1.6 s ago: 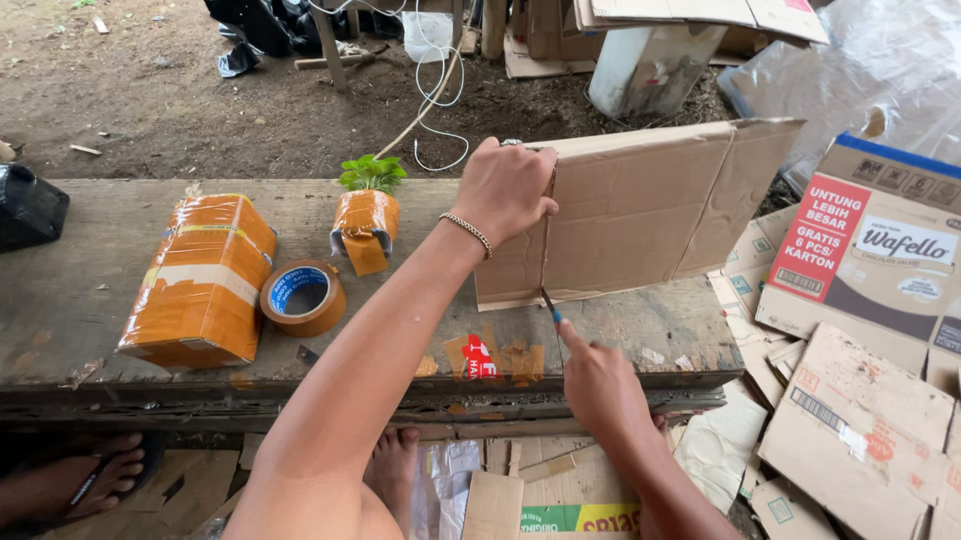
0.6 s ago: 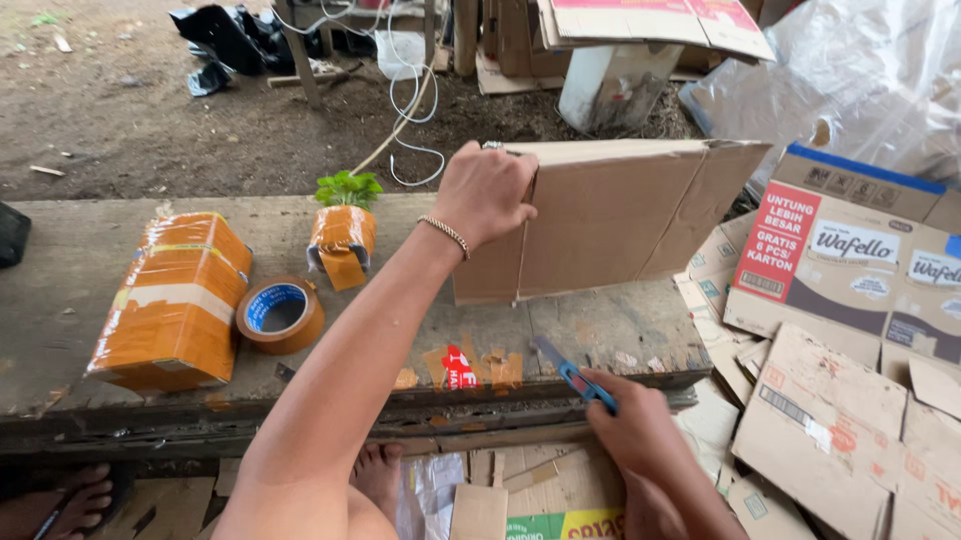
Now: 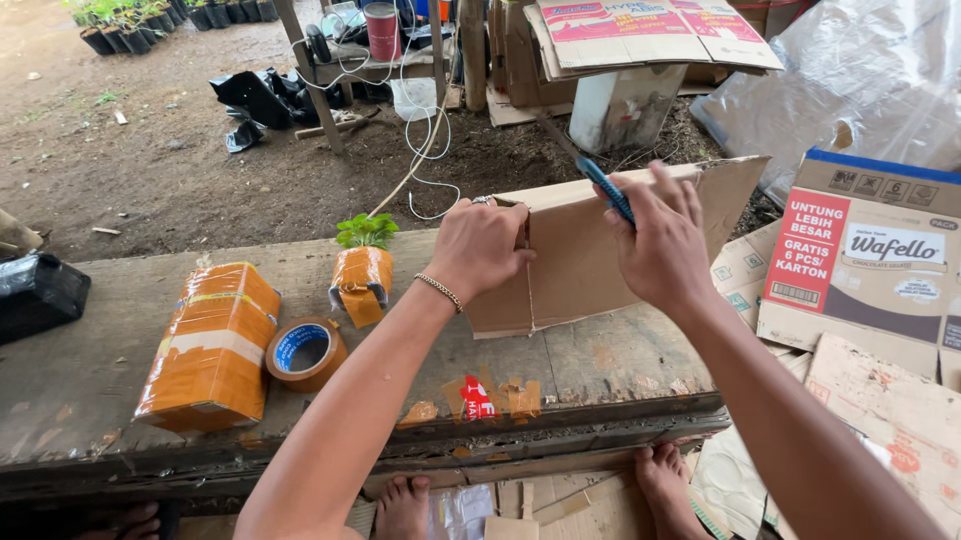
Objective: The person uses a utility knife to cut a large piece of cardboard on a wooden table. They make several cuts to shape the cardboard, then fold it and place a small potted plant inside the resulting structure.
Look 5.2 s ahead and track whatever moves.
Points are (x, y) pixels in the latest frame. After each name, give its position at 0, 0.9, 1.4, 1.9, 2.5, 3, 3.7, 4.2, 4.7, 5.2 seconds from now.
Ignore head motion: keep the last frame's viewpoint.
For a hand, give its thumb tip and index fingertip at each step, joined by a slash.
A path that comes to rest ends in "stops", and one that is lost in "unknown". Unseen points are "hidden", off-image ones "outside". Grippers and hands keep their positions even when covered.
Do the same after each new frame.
blue utility knife: (596, 177) (742, 152) (794, 150) (661, 209) (635, 192) (694, 207) (652, 254) (650, 222) (647, 219) (646, 233)
large brown cardboard sheet: (616, 255) (613, 265) (601, 291) (650, 319) (582, 350) (599, 373) (572, 393) (568, 334) (565, 374) (569, 390)
cardboard offcut with green S-tee print: (499, 303) (410, 524) stops
left hand: (533, 259)/(514, 234) (469, 248)/(468, 252) (479, 307)/(466, 282) (485, 320)/(512, 300) (510, 487)/(493, 482) (540, 297)/(543, 298) (452, 203)/(474, 246) (455, 222)/(462, 180) (461, 294)/(470, 277) (470, 229)/(455, 185)
right hand: (613, 206)/(619, 177) (718, 153)/(718, 165) (766, 201)/(766, 213) (677, 239)/(689, 241) (675, 207)/(671, 197) (692, 217)/(708, 234) (638, 249)/(659, 253) (653, 220)/(664, 223) (651, 212)/(646, 186) (647, 205)/(638, 197)

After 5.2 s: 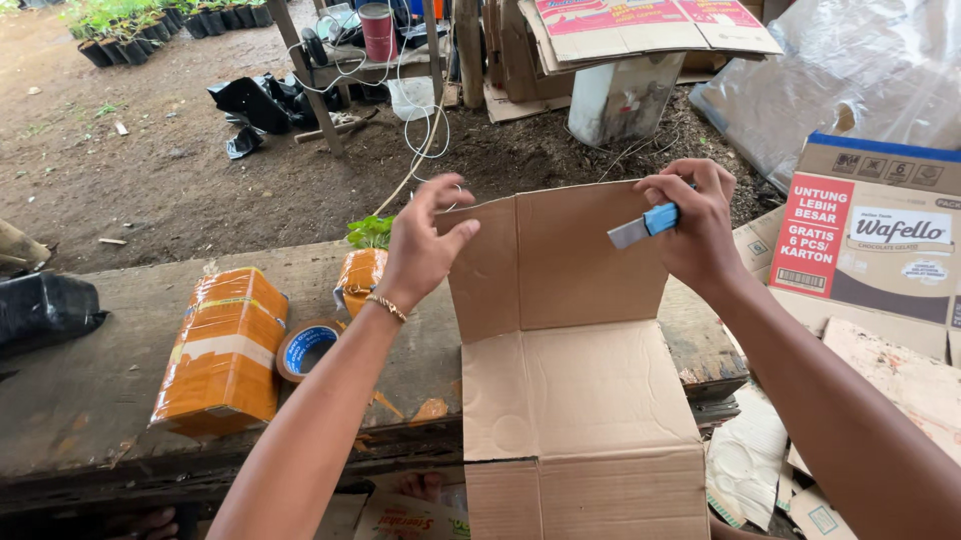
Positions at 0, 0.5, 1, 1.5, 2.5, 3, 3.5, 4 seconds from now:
blue utility knife: (650, 224) (697, 182) (682, 202) (693, 163) (549, 272) (542, 263) (541, 260) (533, 225)
large brown cardboard sheet: (578, 382) (603, 384) (595, 393) (598, 400) (599, 386) (599, 388) (602, 386) (590, 395)
plain cardboard flap strip: (483, 273) (500, 281) (489, 299) (493, 311) (489, 309) (491, 316) stops
left hand: (474, 226)/(457, 183) (487, 237)/(481, 205) (491, 233)/(496, 223) (506, 237)/(497, 231) (488, 223)/(478, 227) (498, 222)/(488, 229) (500, 224)/(494, 228) (501, 230)/(499, 231)
right hand: (650, 195)/(640, 188) (660, 170)/(650, 150) (670, 196)/(664, 180) (673, 161)/(689, 147) (548, 303)/(548, 290) (538, 299)/(546, 274) (544, 297)/(548, 268) (547, 278)/(560, 223)

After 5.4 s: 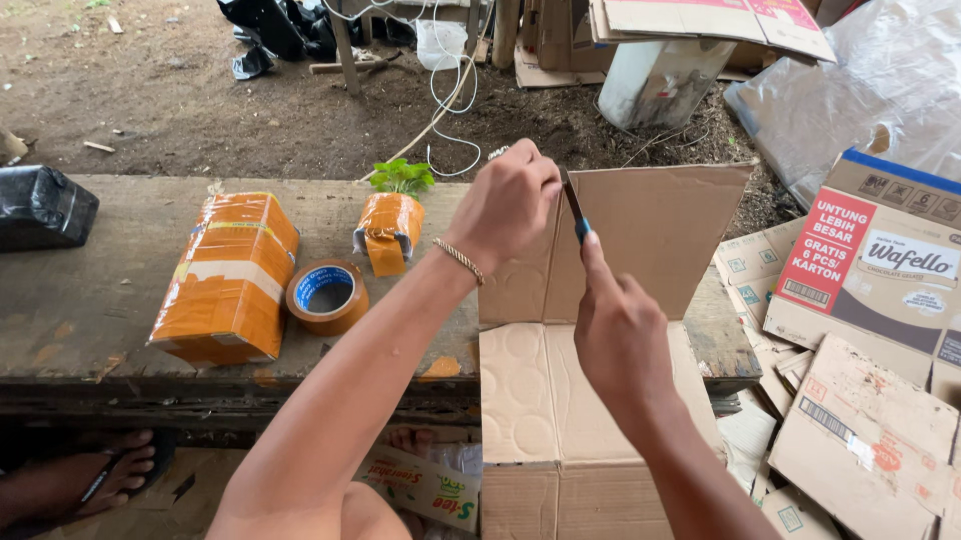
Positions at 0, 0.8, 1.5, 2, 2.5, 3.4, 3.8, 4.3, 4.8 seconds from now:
blue utility knife: (580, 222) (580, 243) (574, 229) (575, 261) (567, 218) (562, 269) (576, 278) (575, 265) (566, 245)
large brown cardboard sheet: (593, 382) (606, 380) (600, 381) (610, 381) (602, 384) (612, 376) (606, 375) (603, 387) (599, 382)
left hand: (558, 183)/(555, 183) (557, 181)/(551, 179) (551, 183)/(549, 176) (552, 190)/(548, 183) (567, 194)/(559, 187) (556, 197)/(548, 190) (572, 209)/(566, 203) (575, 208)/(570, 194) (574, 204)/(564, 191)
right hand: (593, 290)/(595, 237) (585, 311)/(592, 255) (583, 297)/(584, 239) (579, 324)/(584, 270) (581, 271)/(576, 220) (569, 334)/(572, 282) (585, 334)/(592, 282) (587, 330)/(587, 274) (581, 284)/(574, 250)

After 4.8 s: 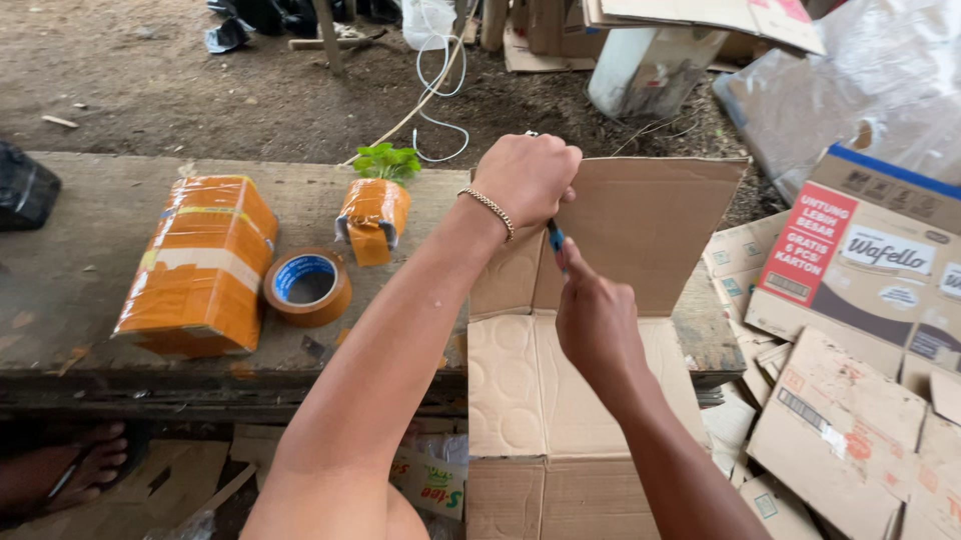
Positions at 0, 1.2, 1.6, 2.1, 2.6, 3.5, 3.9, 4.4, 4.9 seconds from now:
blue utility knife: (556, 237) (559, 299) (558, 257) (552, 281) (557, 320) (545, 304) (549, 337) (554, 363) (566, 377)
large brown cardboard sheet: (586, 375) (600, 379) (602, 380) (599, 383) (609, 382) (606, 385) (617, 397) (613, 390) (613, 386)
left hand: (564, 195)/(554, 181) (568, 191)/(558, 175) (617, 203)/(568, 176) (611, 207)/(562, 173) (610, 204)/(566, 169) (592, 199)/(546, 174) stops
right hand: (570, 277)/(563, 242) (569, 360)/(572, 312) (568, 312)/(567, 268) (561, 335)/(565, 287) (565, 382)/(573, 334) (556, 359)/(555, 310) (557, 399)/(562, 349) (575, 426)/(570, 376) (593, 436)/(580, 378)

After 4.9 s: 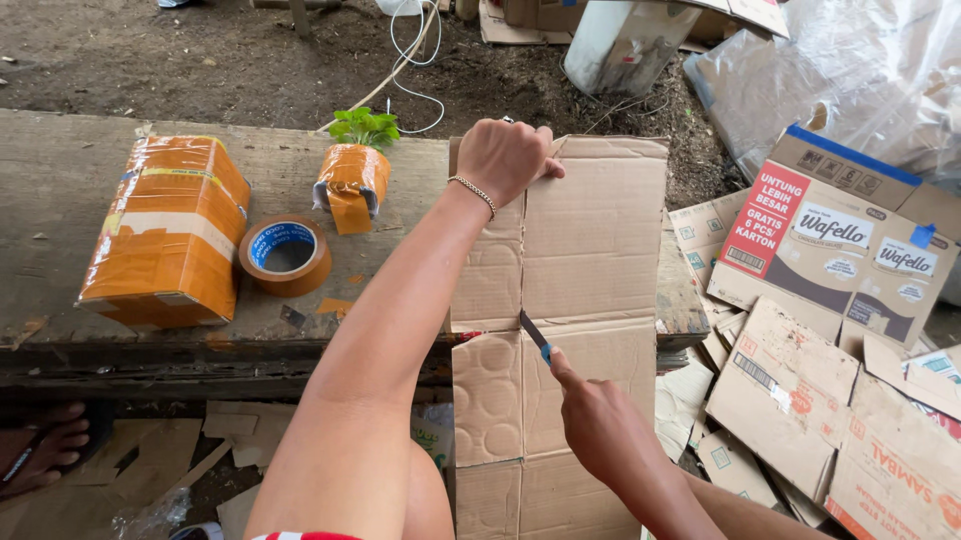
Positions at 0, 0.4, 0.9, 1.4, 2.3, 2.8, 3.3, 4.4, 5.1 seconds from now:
blue utility knife: (542, 345) (532, 314) (549, 334) (563, 346) (584, 258) (541, 249) (563, 251) (570, 144) (648, 86)
large brown cardboard sheet: (586, 353) (589, 348) (596, 351) (605, 354) (568, 371) (522, 361) (545, 369) (530, 305) (565, 303)
plain cardboard flap strip: (488, 262) (495, 252) (506, 261) (507, 262) (464, 306) hidden hidden hidden hidden
left hand: (567, 170)/(529, 154) (587, 174)/(542, 159) (597, 158)/(551, 140) (593, 161)/(548, 145) (493, 177)/(454, 182) (474, 374)/(451, 301) (500, 369)/(490, 319) (496, 196)/(481, 182) (542, 167)/(522, 139)
right hand: (568, 399)/(555, 345) (557, 364)/(544, 318) (575, 395)/(562, 333) (595, 410)/(578, 350) (579, 287)/(581, 283) (544, 279)/(547, 273) (562, 279)/(566, 274) (580, 176)/(586, 161) (650, 121)/(660, 102)

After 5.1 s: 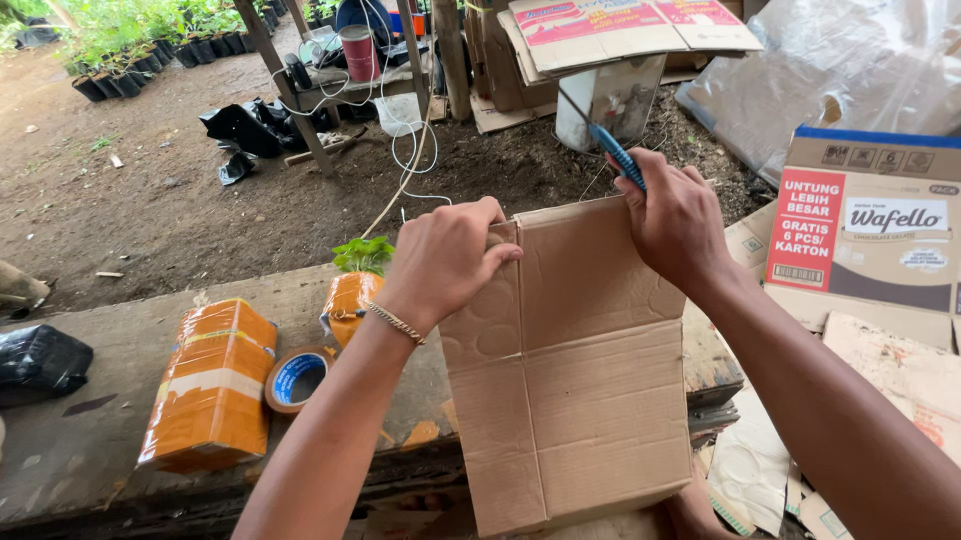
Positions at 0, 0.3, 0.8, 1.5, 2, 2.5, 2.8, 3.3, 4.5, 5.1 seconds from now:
blue utility knife: (610, 147) (611, 154) (599, 177) (579, 186) (594, 138) (614, 155) (560, 217) (559, 233) (525, 240) (507, 260)
large brown cardboard sheet: (578, 375) (576, 368) (587, 386) (586, 350) (572, 340) (583, 349) (594, 342) (602, 359) (589, 383) (581, 386)
left hand: (519, 250)/(495, 229) (515, 242)/(489, 227) (537, 295)/(549, 281) (555, 426)/(570, 362) (573, 404)/(565, 384) (502, 212)/(487, 221) (499, 201)/(487, 202) (500, 226)/(483, 223) (461, 274)/(467, 266) (471, 252)/(469, 257)
right hand: (621, 178)/(626, 158) (620, 180)/(630, 157) (611, 203)/(618, 186) (595, 213)/(604, 195) (597, 165)/(603, 147) (618, 187)/(621, 174) (573, 252)/(576, 228) (554, 266)/(571, 242) (534, 273)/(536, 251) (535, 300)/(520, 260)

